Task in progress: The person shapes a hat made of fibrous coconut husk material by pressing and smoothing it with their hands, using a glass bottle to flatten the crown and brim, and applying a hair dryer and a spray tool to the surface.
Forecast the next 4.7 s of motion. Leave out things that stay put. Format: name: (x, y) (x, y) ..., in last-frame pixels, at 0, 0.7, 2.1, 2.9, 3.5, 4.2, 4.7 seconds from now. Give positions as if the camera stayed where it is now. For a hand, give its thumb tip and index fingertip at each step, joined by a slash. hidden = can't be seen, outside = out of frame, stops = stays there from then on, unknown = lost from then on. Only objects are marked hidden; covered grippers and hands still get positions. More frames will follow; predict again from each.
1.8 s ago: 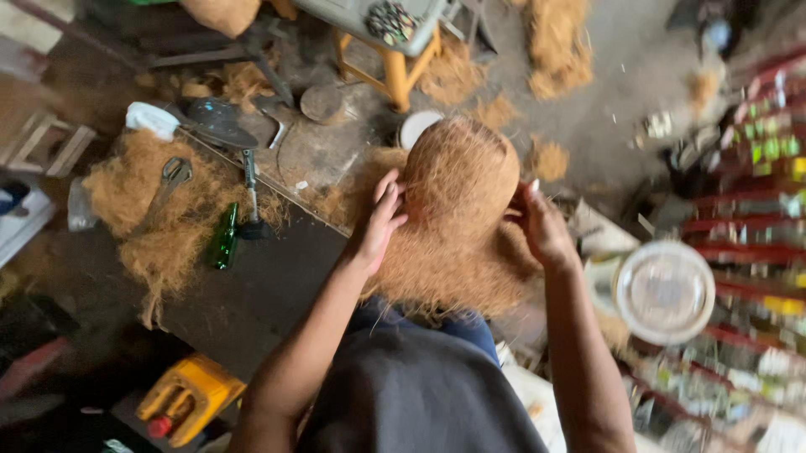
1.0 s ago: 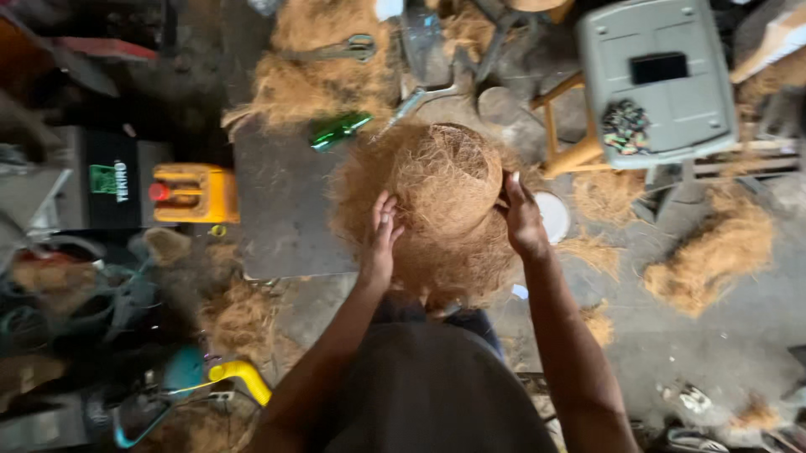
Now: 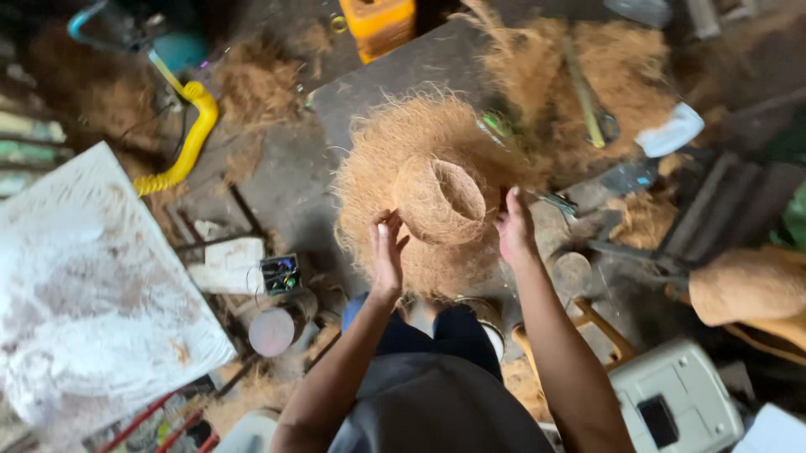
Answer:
coconut fiber hat: (428, 199) (396, 193) (412, 190) (408, 195) (414, 236) (425, 232) (428, 247)
green glass bottle: (494, 127) (494, 127) (494, 127) (494, 127) (494, 127) (509, 124) (529, 158)
left hand: (380, 226)/(386, 212) (364, 227)/(366, 217) (385, 226)/(376, 221) (372, 223)/(351, 218) (383, 260)/(379, 250) (417, 275)/(404, 264) (419, 284)/(413, 295)
right hand: (513, 183)/(509, 184) (452, 155)/(452, 155) (442, 155)/(425, 141) (459, 237)/(451, 220) (467, 260)/(466, 261) (523, 154)/(521, 132) (524, 190)/(542, 177)

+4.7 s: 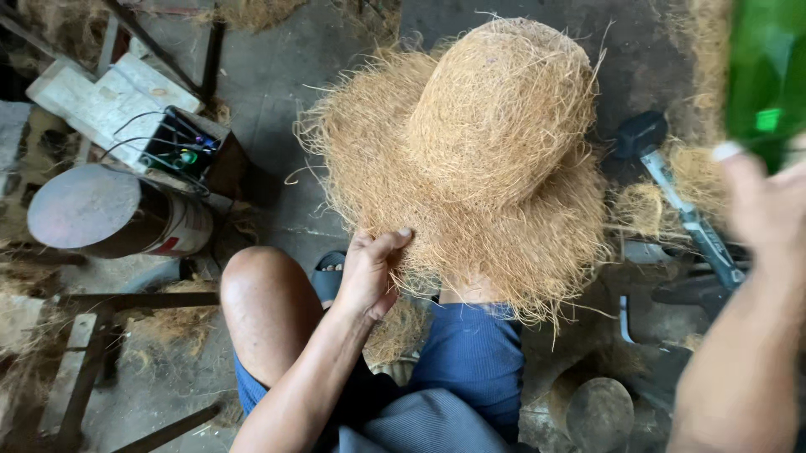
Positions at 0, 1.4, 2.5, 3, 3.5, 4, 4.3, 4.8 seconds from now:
coconut fiber hat: (472, 161) (461, 155) (474, 146) stops
green glass bottle: (766, 82) (516, 137) (557, 108) (510, 157) (553, 101) (576, 100) (604, 110) (569, 141)
left hand: (407, 234)/(385, 246) (406, 228)/(387, 221) (463, 188)/(423, 89) (462, 188)/(428, 86) (474, 200)/(431, 96) (471, 182)/(430, 98) (470, 177)/(428, 95) (474, 180)/(430, 78)
right hand: (716, 144)/(786, 120) (549, 193)/(585, 132) (610, 162)/(592, 130) (552, 209)/(579, 161) (590, 161)/(612, 130) (619, 132)/(650, 87) (644, 150)/(678, 111) (595, 211)/(611, 177)

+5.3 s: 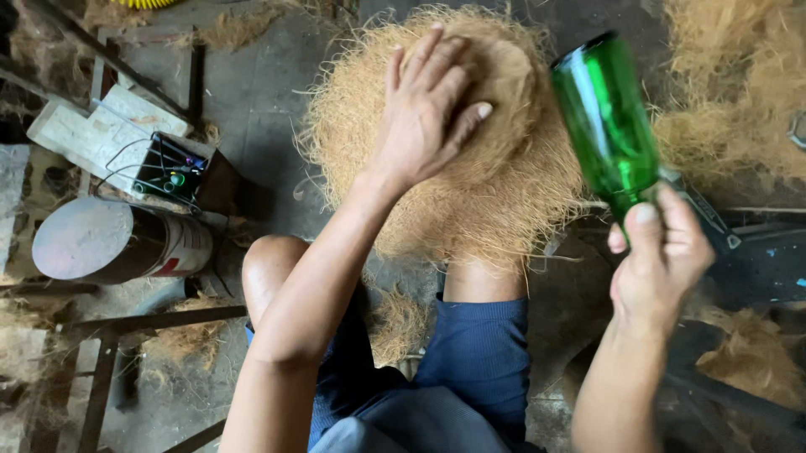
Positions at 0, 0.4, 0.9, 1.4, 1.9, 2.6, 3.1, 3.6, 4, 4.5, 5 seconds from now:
coconut fiber hat: (453, 130) (455, 136) (456, 131) (450, 134) (452, 140) (457, 132) (449, 124) (449, 124) (454, 115) (449, 111) (448, 119)
green glass bottle: (607, 130) (573, 152) (534, 142) (498, 155) (492, 169) (523, 167) (454, 184) (498, 179) (534, 128) (532, 126) (462, 173)
left hand: (489, 109)/(478, 85) (449, 103)/(413, 39) (441, 141)/(395, 61) (445, 161)/(395, 65) (435, 163)/(387, 75) (409, 143)/(399, 82) (347, 115)/(364, 73) (371, 120)/(370, 78) (406, 116)/(394, 67) (401, 114)/(394, 70) (359, 109)/(372, 70)
right hand: (640, 203)/(647, 179) (572, 225)/(570, 210) (509, 213)/(505, 199) (508, 229)/(530, 202) (449, 223)/(463, 214) (459, 208)/(493, 196) (510, 216)/(508, 179) (536, 209)/(546, 175) (493, 187)/(486, 175) (494, 194)/(500, 189) (511, 207)/(513, 179)

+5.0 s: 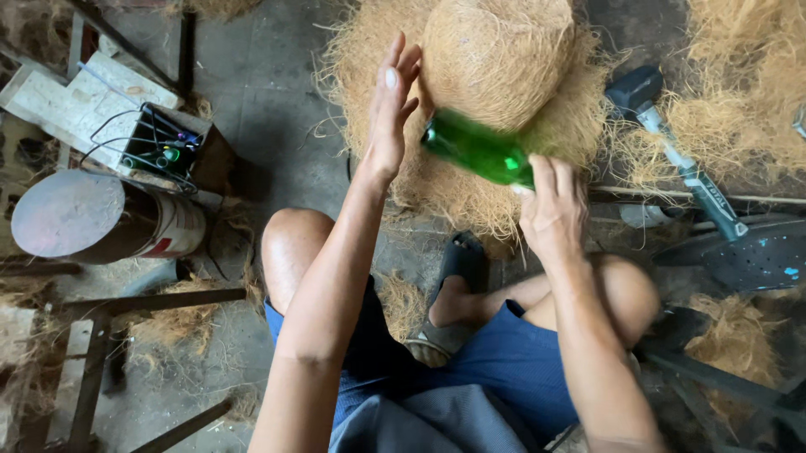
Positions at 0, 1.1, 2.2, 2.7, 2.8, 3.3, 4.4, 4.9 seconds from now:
coconut fiber hat: (479, 91) (470, 91) (475, 75) (484, 72) (486, 68) (485, 84) (456, 70) (455, 67)
green glass bottle: (481, 151) (632, 117) (517, 159) (670, 28) (643, 15) (611, 17) (481, 124) (609, 2)
left hand: (391, 75)/(398, 36) (438, 121)/(436, 129) (400, 75)/(394, 67) (497, 103)/(437, 35) (498, 100)/(438, 30) (465, 74)/(427, 25) (386, 36)/(396, 5) (434, 75)/(403, 39)
right hand: (530, 188)/(535, 158) (640, 177)/(647, 164) (563, 196)/(575, 160) (649, 92)/(647, 109) (632, 69)/(623, 73) (603, 53)/(591, 56) (538, 146)/(538, 112) (596, 82)/(593, 75)

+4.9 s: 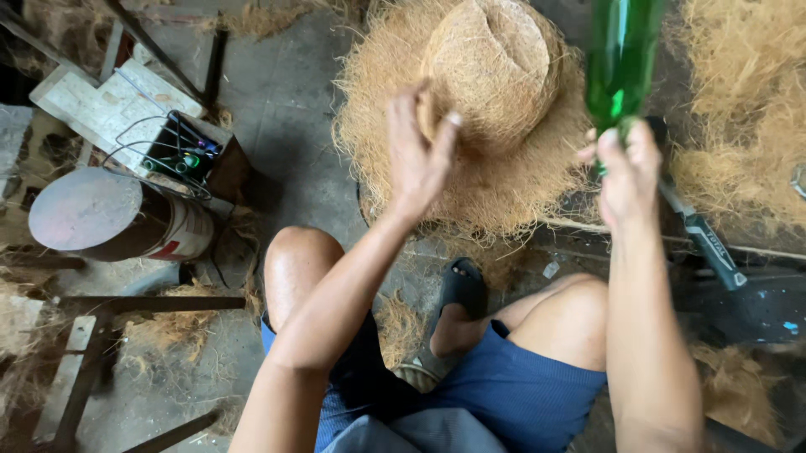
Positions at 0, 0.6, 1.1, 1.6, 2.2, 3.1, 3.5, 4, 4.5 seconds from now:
green glass bottle: (622, 60) (623, 52) (592, 38) stops
left hand: (456, 113)/(428, 76) (500, 133)/(442, 64) (496, 126)/(441, 55) (494, 125)/(442, 55) (498, 126)/(444, 57) (496, 126)/(444, 60) (493, 127)/(445, 62) (491, 125)/(444, 57) (459, 105)/(434, 65)
right hand: (606, 130)/(604, 124) (625, 92)/(650, 80) (614, 83)/(622, 50) (534, 99)/(534, 59) (497, 70)/(506, 42) (487, 30)/outside (496, 8)/outside outside (621, 51)/(580, 34)

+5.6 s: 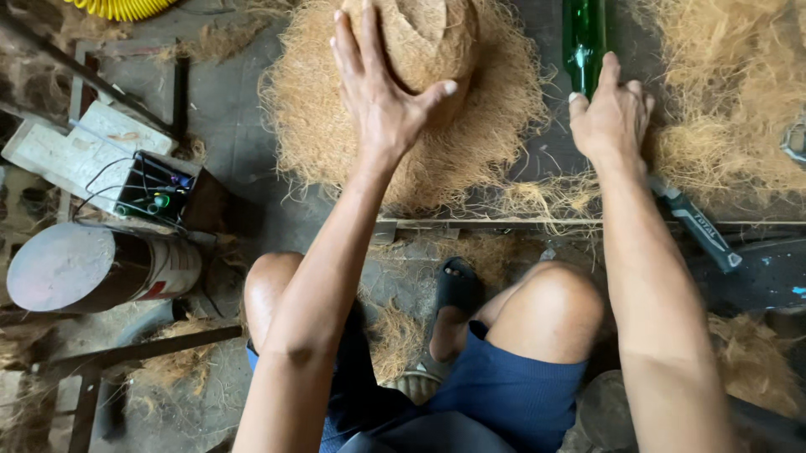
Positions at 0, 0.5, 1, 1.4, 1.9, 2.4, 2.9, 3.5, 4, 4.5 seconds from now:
coconut fiber hat: (405, 82) (384, 62) (449, 65) (429, 73) (429, 73) (429, 73) (437, 90) (434, 91) (419, 94) (411, 94)
rubber mallet with teal handle: (667, 195) (684, 202) (674, 195) stops
small tuft of loose coconut fibers: (544, 198) (544, 198) (544, 198) (464, 211) (693, 151) (646, 133) (633, 143) stops
left hand: (456, 84)/(362, 8) (392, 27)/outside (466, 35)/(429, 6) (440, 153)/(411, 113) (418, 216)/(406, 180) (422, 242)/(411, 189) (410, 182)/(404, 161) (383, 181)/(386, 179) (441, 151)/(398, 103) (273, 69)/(308, 25)
right hand: (575, 94)/(613, 56) (625, 84)/(647, 56) (558, 167)/(556, 160) (479, 213)/(474, 210) (699, 126)/(703, 112) (687, 102)/(690, 75) (451, 199)/(441, 171) (449, 200)/(443, 169) (539, 61)/(535, 41) (518, 96)/(477, 56)

